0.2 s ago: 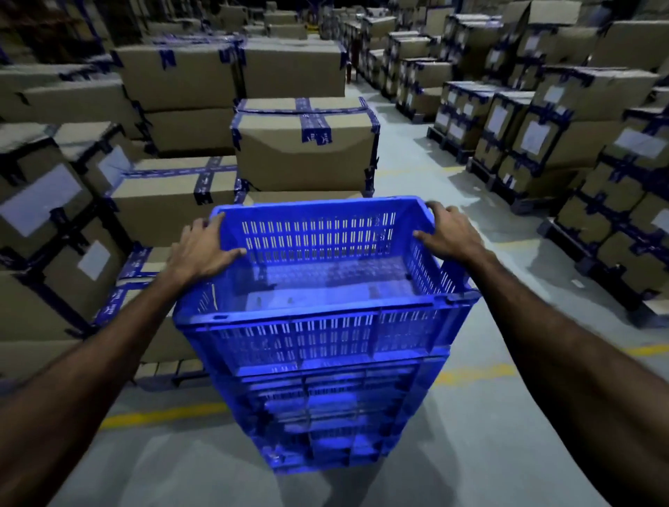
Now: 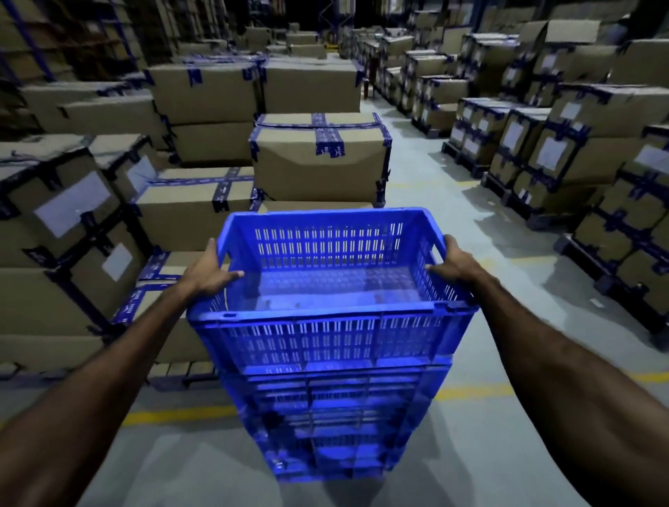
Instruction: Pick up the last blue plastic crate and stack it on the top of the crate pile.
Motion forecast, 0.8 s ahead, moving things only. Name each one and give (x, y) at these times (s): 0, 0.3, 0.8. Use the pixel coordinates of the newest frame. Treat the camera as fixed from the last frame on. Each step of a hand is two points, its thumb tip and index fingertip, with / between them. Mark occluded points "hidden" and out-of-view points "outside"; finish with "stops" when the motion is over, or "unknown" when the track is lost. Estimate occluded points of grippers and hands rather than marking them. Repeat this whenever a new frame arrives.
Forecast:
left hand: (242, 274)/(222, 253) (228, 279)/(220, 251) (224, 277)/(216, 254)

